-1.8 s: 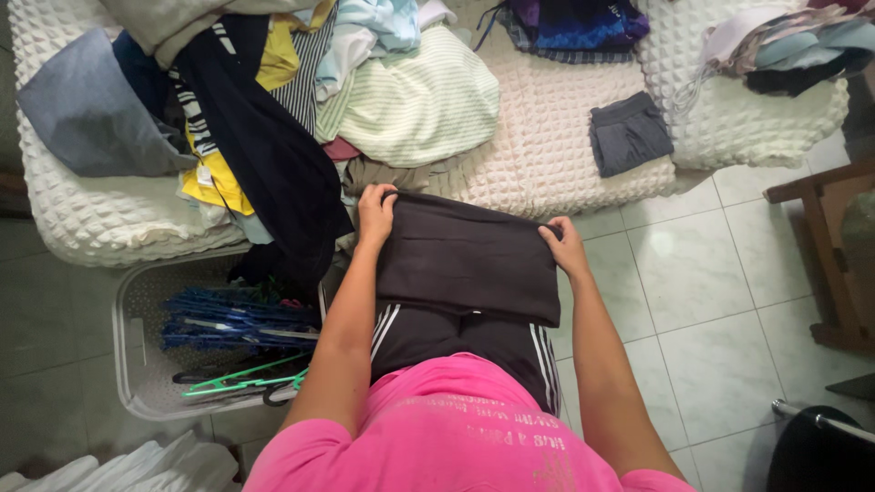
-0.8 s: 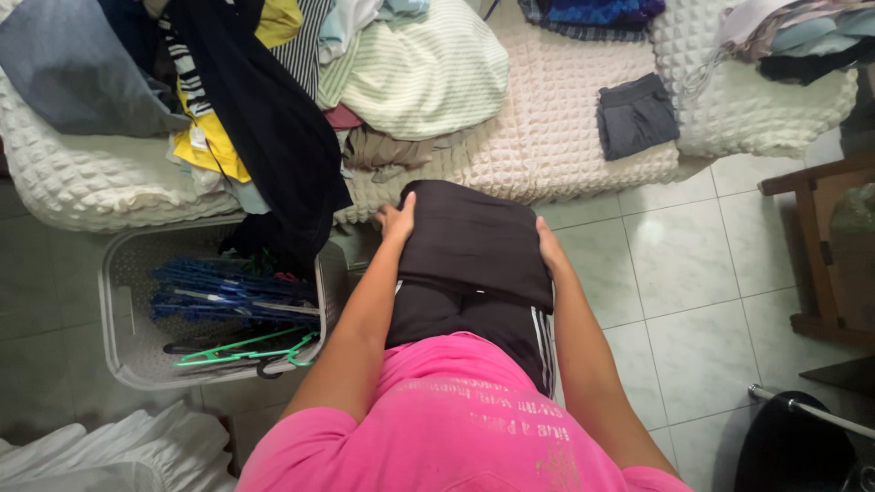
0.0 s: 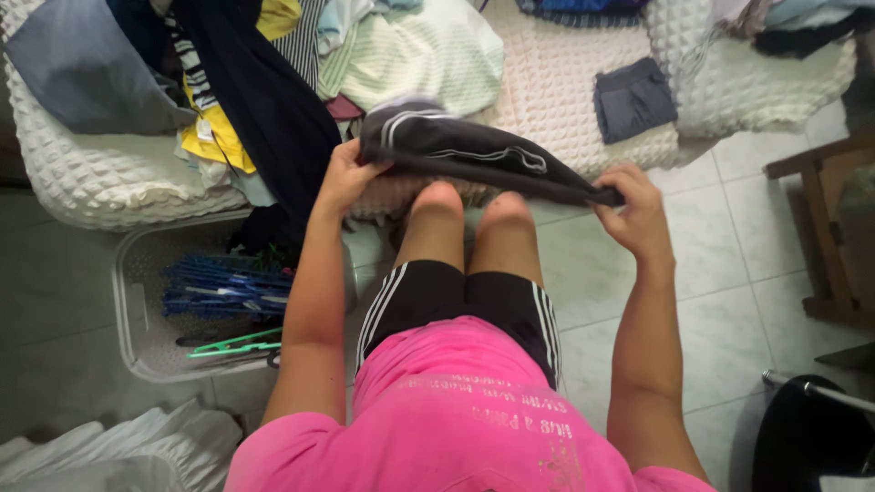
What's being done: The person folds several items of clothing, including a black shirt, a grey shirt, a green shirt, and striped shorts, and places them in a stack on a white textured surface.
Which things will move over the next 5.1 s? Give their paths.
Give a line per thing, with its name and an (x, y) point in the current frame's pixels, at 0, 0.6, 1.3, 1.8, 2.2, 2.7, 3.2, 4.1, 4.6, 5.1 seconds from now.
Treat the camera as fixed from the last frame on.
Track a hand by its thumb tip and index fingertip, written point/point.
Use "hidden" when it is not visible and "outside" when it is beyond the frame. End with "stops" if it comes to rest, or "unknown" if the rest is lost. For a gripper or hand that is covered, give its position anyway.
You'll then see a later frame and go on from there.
black V-neck shirt with white trim: (479, 157) (470, 237) (469, 236) (464, 230) (462, 230) (472, 232) (510, 190) (589, 91) (572, 80) (586, 66)
folded dark grey shorts: (634, 100) (634, 100) (634, 100) (634, 100) (634, 100) (634, 100) (634, 100) (654, 69) outside outside
left hand: (391, 161)/(391, 144) (359, 249)/(376, 235) (382, 253)/(373, 245) (471, 224)/(463, 194) (412, 230)/(404, 204) (426, 255)/(445, 275) (506, 187)/(523, 186) (578, 108)/(584, 107) (573, 95)/(570, 96) (593, 76)/(585, 80)
right hand: (591, 200)/(599, 188) (548, 290)/(555, 275) (540, 296)/(539, 286) (473, 212)/(485, 188) (512, 228)/(534, 209) (550, 231)/(539, 233) (584, 185)/(563, 177) (666, 69)/(672, 61) outside outside

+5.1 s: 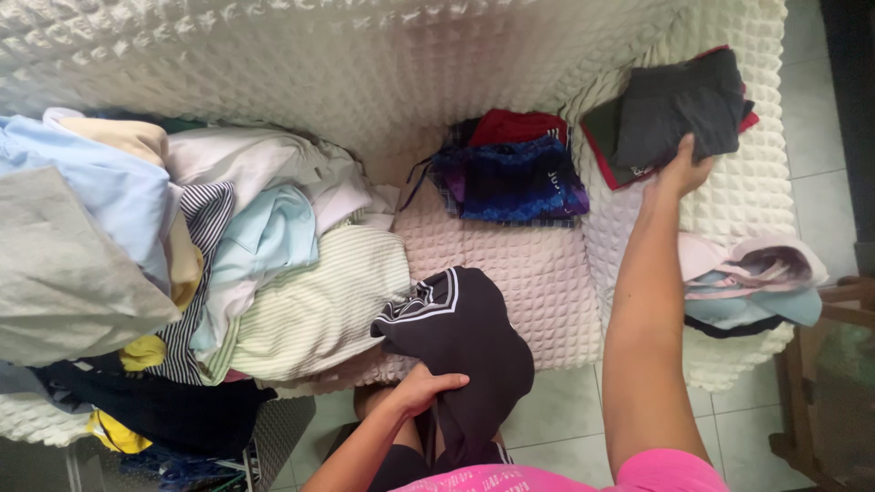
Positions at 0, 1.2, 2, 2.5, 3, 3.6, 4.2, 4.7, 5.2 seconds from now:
black V-neck shirt with white trim: (465, 348) (468, 341) (494, 353) (490, 311) (499, 320) (493, 315) (504, 308) stops
folded dark grey shorts: (680, 109) (517, 162) (509, 165) stops
folded olive garment with red trim: (611, 137) (473, 164) (461, 168) stops
left hand: (463, 380)/(467, 354) (469, 376)/(474, 357) (465, 397)/(485, 367) (422, 306)/(413, 291) (416, 316)/(408, 294) (417, 359)/(410, 330) (351, 423)/(349, 410) (91, 421)/(83, 418) (39, 401)/(24, 404)
right hand: (684, 133)/(705, 129) (539, 192)/(552, 197) (566, 295)/(517, 287) (560, 333)/(564, 326) (565, 341)/(580, 333) (539, 369)/(578, 374) (367, 438)/(372, 410) (320, 431)/(320, 408) (317, 411)/(316, 394)

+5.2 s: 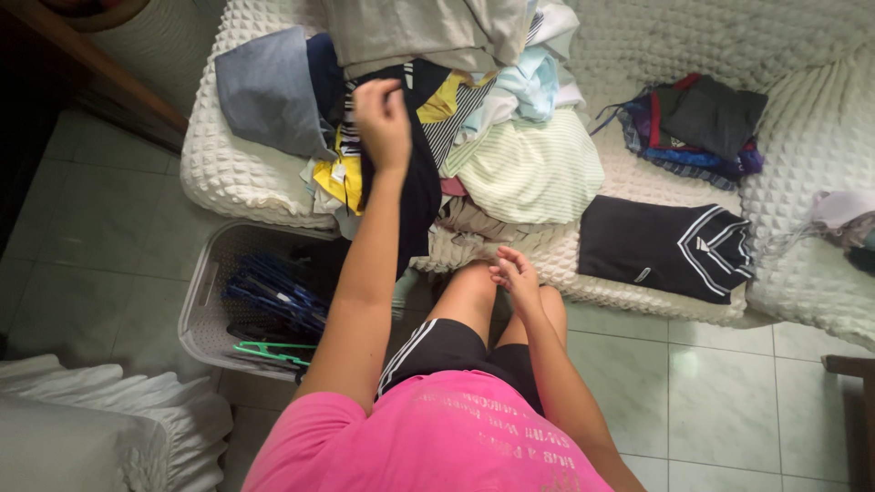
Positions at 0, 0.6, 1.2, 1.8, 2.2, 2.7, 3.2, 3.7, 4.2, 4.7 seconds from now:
light grey T-shirt: (424, 31) (401, 1) (546, 193) (509, 355) (503, 355) (505, 337) (500, 334) (582, 304) (666, 256) (660, 250)
left hand: (396, 93)/(393, 86) (495, 35)/(490, 20) (524, 207)/(542, 184) (429, 324)/(433, 334) (461, 290)/(456, 286) (446, 278)/(444, 284) (440, 309)/(446, 311) (516, 288)/(518, 264) (591, 256)/(578, 237) (574, 247)/(565, 250)
right hand: (504, 261)/(501, 249) (526, 259)/(523, 248) (538, 261)/(512, 246) (588, 355)/(585, 346) (577, 335)/(588, 331) (588, 303)/(594, 301) (561, 309)/(573, 321) (640, 301)/(661, 303) (699, 265)/(740, 253) (645, 257)/(670, 239)

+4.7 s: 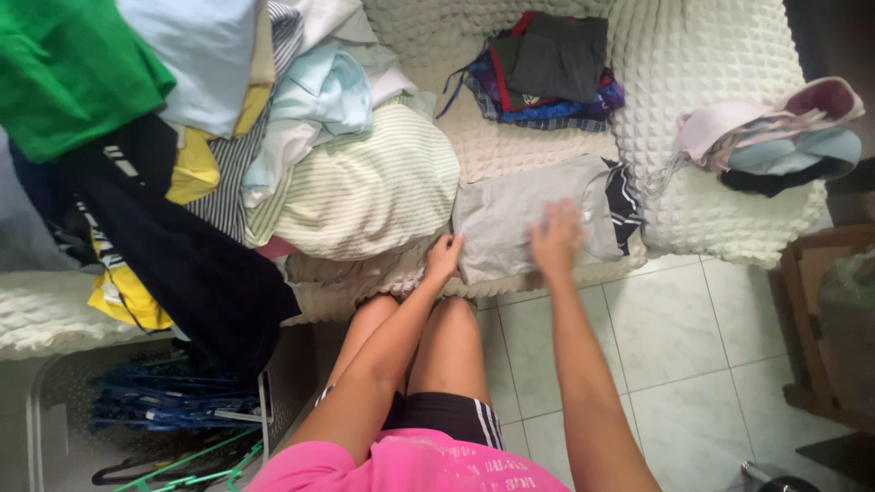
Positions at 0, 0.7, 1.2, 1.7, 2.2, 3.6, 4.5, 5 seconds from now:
light grey T-shirt: (533, 221) (538, 231) (549, 228) (554, 233) (515, 251) stops
green printed shirt: (75, 71) (75, 71) (75, 71) (75, 71) (75, 71) (75, 71) outside (111, 218)
dark navy pants: (185, 260) (185, 260) (185, 260) (185, 260) (185, 260) (185, 260) (163, 294) (253, 255)
left hand: (461, 237)/(456, 241) (470, 235)/(466, 231) (483, 233)/(478, 232) (478, 234)/(469, 236) (429, 312)/(434, 310) (184, 236)/(176, 240) (88, 217)/(64, 198) (8, 305)/outside
right hand: (528, 228)/(546, 202) (587, 217)/(631, 207) (599, 215)/(626, 208) (476, 240)/(474, 217) (425, 309)/(429, 283) (231, 302)/(266, 229) (214, 301)/(216, 279) (372, 245)/(350, 229)

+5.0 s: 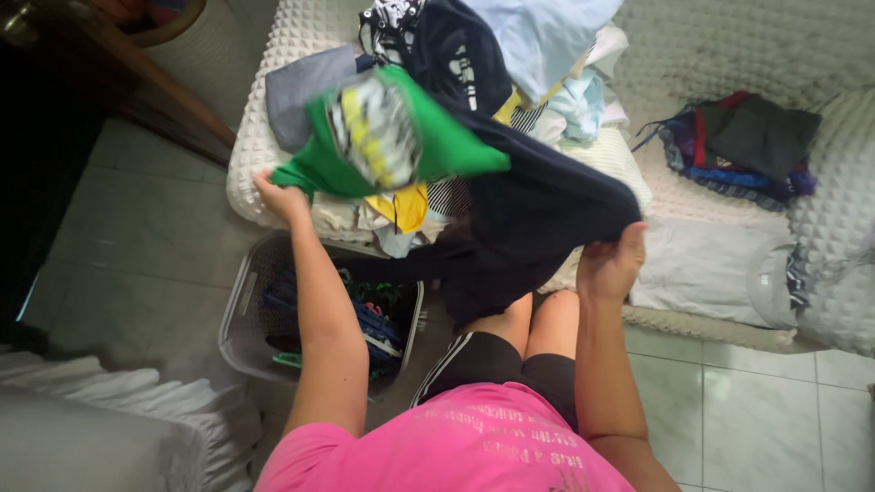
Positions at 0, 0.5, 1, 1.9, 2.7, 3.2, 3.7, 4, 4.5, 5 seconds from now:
green printed shirt: (383, 137) (386, 227) (377, 227) (379, 145) (377, 165) stops
dark navy pants: (533, 198) (613, 199) (680, 244) (646, 316) (740, 344) (647, 337) (723, 385) (759, 421) (656, 360) (591, 370)
left hand: (276, 172)/(268, 169) (405, 197)/(372, 172) (383, 213)/(348, 197) (343, 98)/(303, 77) (530, 343)/(549, 320) (642, 272)/(678, 284) (781, 422)/(859, 374) (648, 341)/(686, 288) (591, 321)/(588, 295) (620, 353)/(634, 326)
right hand: (645, 223)/(624, 206) (778, 249)/(751, 189) (860, 327)/(839, 268) (763, 317)/(713, 282) outside (786, 400)/(799, 392) (745, 370)/(726, 336) (821, 438)/(810, 371) (703, 378)/(714, 332) (617, 387)/(665, 318)

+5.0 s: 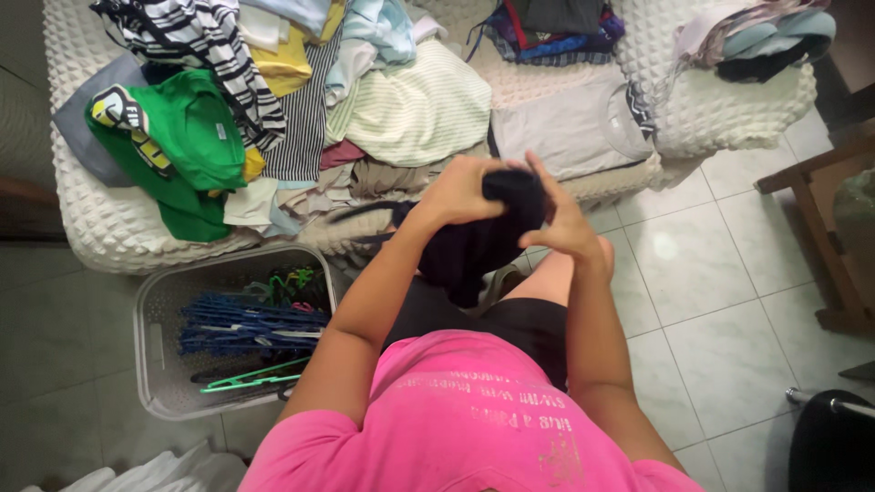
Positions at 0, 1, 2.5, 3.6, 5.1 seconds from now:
dark navy pants: (479, 232) (504, 179) (546, 212) (528, 219) (485, 215)
left hand: (503, 208)/(506, 180) (413, 118)/(403, 94) (463, 210)/(480, 222) (481, 252)/(494, 251) (441, 224)/(453, 221)
right hand: (516, 239)/(529, 160) (623, 147)/(632, 139) (628, 170)/(652, 150) (651, 128)/(654, 122) (564, 166)/(566, 151)

